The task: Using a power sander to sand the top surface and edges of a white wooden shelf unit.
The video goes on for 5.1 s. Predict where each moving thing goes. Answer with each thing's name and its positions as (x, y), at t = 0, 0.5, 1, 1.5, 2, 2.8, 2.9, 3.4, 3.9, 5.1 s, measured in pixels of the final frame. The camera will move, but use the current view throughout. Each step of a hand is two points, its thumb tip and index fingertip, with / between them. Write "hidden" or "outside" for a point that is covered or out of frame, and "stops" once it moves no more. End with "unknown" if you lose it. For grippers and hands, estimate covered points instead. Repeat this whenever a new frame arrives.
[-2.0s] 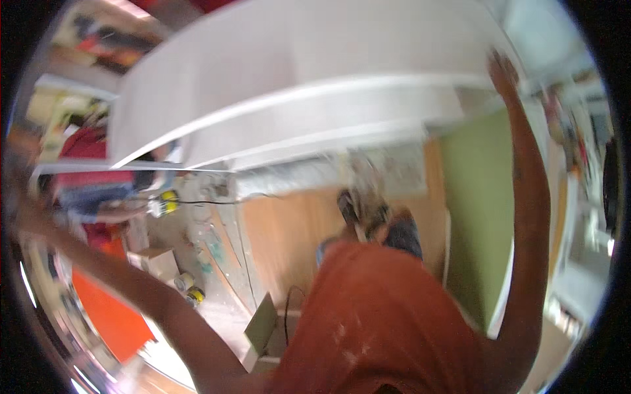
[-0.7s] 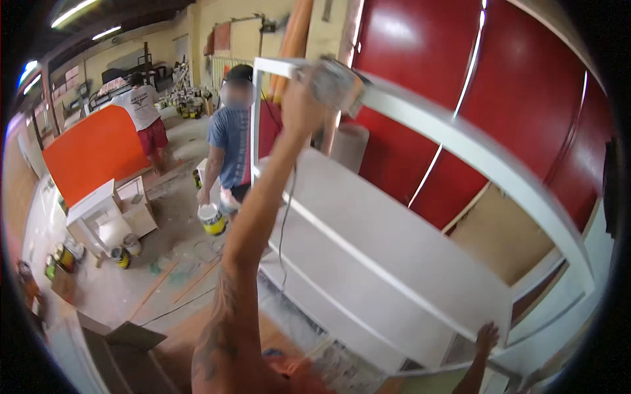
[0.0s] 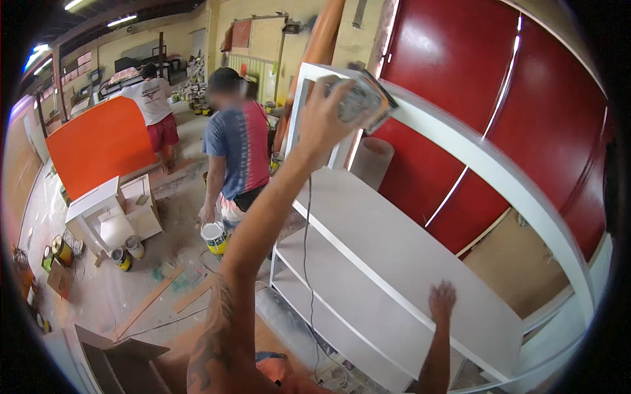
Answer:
grey and orange corded power sander: (363, 101) (326, 82) (361, 92) (295, 73) (362, 88) (394, 100) (431, 111) (380, 97) (422, 114) (358, 98)
left hand: (366, 115)/(355, 83) (330, 86)/(313, 60) (366, 110)/(360, 81) (295, 71)/(276, 55) (365, 101)/(355, 71) (396, 108)/(389, 77) (435, 127)/(440, 99) (381, 102)/(371, 70) (420, 125)/(423, 97) (359, 96)/(339, 70)
right hand: (431, 294)/(444, 284) (414, 277)/(425, 267) stops

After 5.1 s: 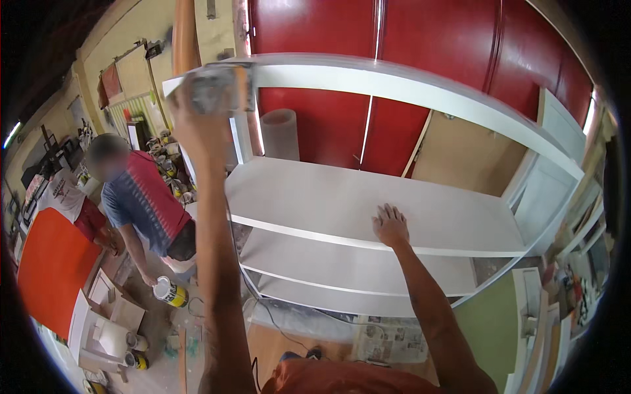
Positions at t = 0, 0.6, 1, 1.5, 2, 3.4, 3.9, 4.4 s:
grey and orange corded power sander: (221, 90) (412, 136) (376, 203) (400, 213) (411, 212) (450, 240) (429, 240) (435, 223)
left hand: (222, 87)/(190, 73) (413, 168)/(435, 158) (378, 206)/(381, 182) (402, 208)/(394, 180) (394, 205)/(395, 194) (352, 234)/(357, 217) (352, 233)/(356, 216) (348, 230)/(352, 216)
right hand: (375, 219)/(381, 207) (387, 233)/(390, 221) (387, 251)/(394, 232) (396, 221)/(381, 213) (415, 201)/(424, 202) (452, 225)/(457, 216) (430, 209)/(439, 207) (436, 213)/(446, 198)

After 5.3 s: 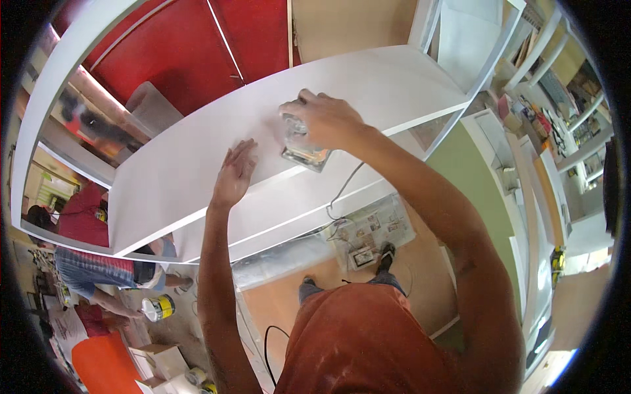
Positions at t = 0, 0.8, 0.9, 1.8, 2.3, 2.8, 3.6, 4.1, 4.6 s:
grey and orange corded power sander: (304, 141) (393, 63) (376, 61) (344, 62) (371, 46) (271, 78) (380, 47) (397, 42) (394, 41)
left hand: (252, 157)/(252, 141) (294, 134)/(292, 118) (298, 136)/(299, 121) (286, 135)/(275, 119) (288, 133)/(282, 117) (291, 131)/(279, 109) (296, 138)/(285, 118) (297, 135)/(287, 115) (300, 135)/(289, 119)
right hand: (295, 140)/(288, 112) (386, 54)/(387, 35) (369, 51)/(369, 31) (334, 56)/(332, 40) (361, 37)/(360, 22) (256, 65)/(250, 54) (368, 40)/(367, 22) (387, 35)/(387, 21) (387, 37)/(383, 24)

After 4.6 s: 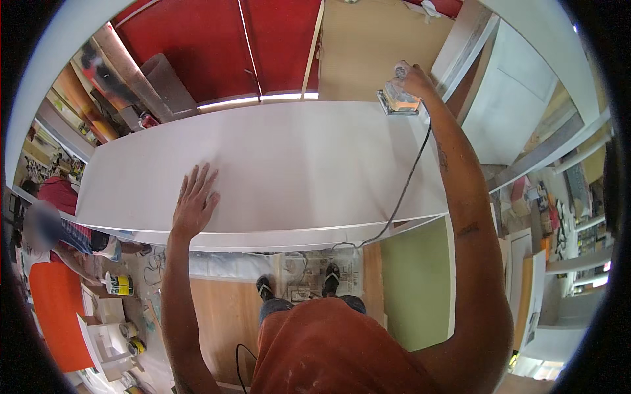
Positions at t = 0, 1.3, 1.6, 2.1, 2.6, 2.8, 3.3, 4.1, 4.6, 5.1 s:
grey and orange corded power sander: (399, 94) (312, 112) (337, 127) (409, 125) (413, 128) (409, 124) (406, 120) (258, 130) (321, 94) (272, 130)
left hand: (216, 194)/(214, 171) (239, 190)/(244, 167) (236, 160)/(231, 140) (236, 162)/(232, 142) (237, 161)/(234, 142) (238, 161)/(234, 143) (245, 168)/(248, 149) (227, 162)/(224, 140) (251, 172)/(256, 153) (230, 163)/(228, 140)
right hand: (392, 86)/(394, 67) (302, 99)/(306, 79) (327, 119)/(331, 95) (406, 116)/(410, 94) (416, 125)/(411, 104) (417, 122)/(409, 102) (410, 118)/(403, 98) (249, 117)/(245, 100) (309, 78)/(316, 62) (261, 113)/(257, 96)

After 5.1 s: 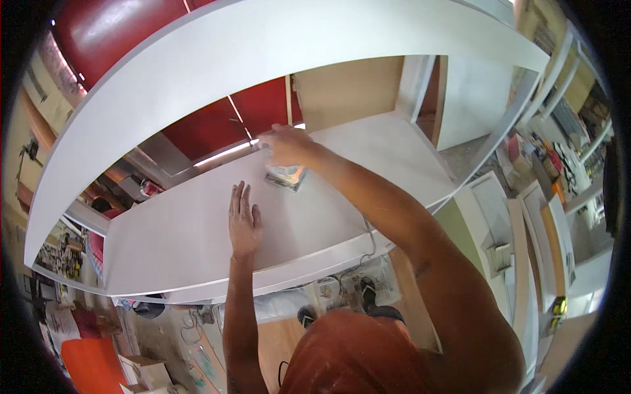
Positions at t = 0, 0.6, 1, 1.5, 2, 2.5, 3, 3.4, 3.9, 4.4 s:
grey and orange corded power sander: (285, 169) (418, 139) (420, 130) (420, 128) (436, 152) (441, 158) (437, 155) (428, 140) (415, 160) (398, 194)
left hand: (257, 207)/(250, 187) (326, 189)/(322, 168) (320, 181)/(311, 163) (317, 179)/(307, 162) stops
right hand: (272, 157)/(264, 143) (410, 127)/(415, 109) (413, 119)/(418, 103) (413, 118)/(416, 104) (431, 138)/(436, 121) (435, 144)/(441, 123) (430, 141)/(438, 127) (419, 127)/(422, 113) (407, 146)/(412, 128) (395, 185)/(398, 163)

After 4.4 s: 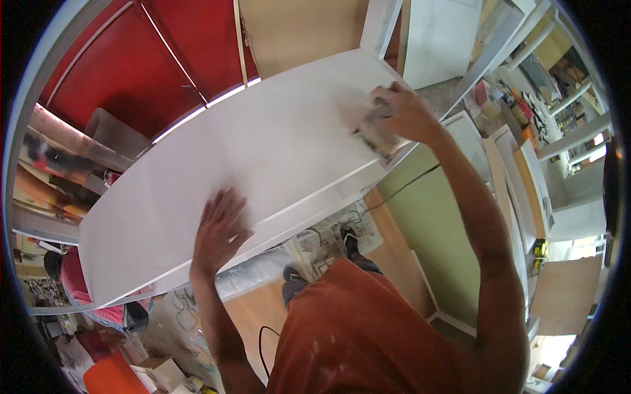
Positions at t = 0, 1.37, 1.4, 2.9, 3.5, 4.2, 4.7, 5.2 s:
grey and orange corded power sander: (379, 131) (341, 107) (338, 104) (162, 262) (240, 183) (169, 238) (194, 188) (155, 201)
left hand: (245, 231)/(242, 202) (233, 223)/(227, 200) (238, 220)/(232, 197) (215, 306)/(213, 301) (228, 248)/(208, 231) (182, 280)/(157, 268) (199, 271)/(187, 253) (137, 239)/(128, 230)
right hand: (375, 121)/(375, 97) (329, 99)/(333, 75) (325, 95)/(328, 70) (154, 259)/(136, 248) (228, 176)/(212, 156) (158, 230)/(142, 218) (181, 183)/(169, 163) (142, 197)/(134, 179)

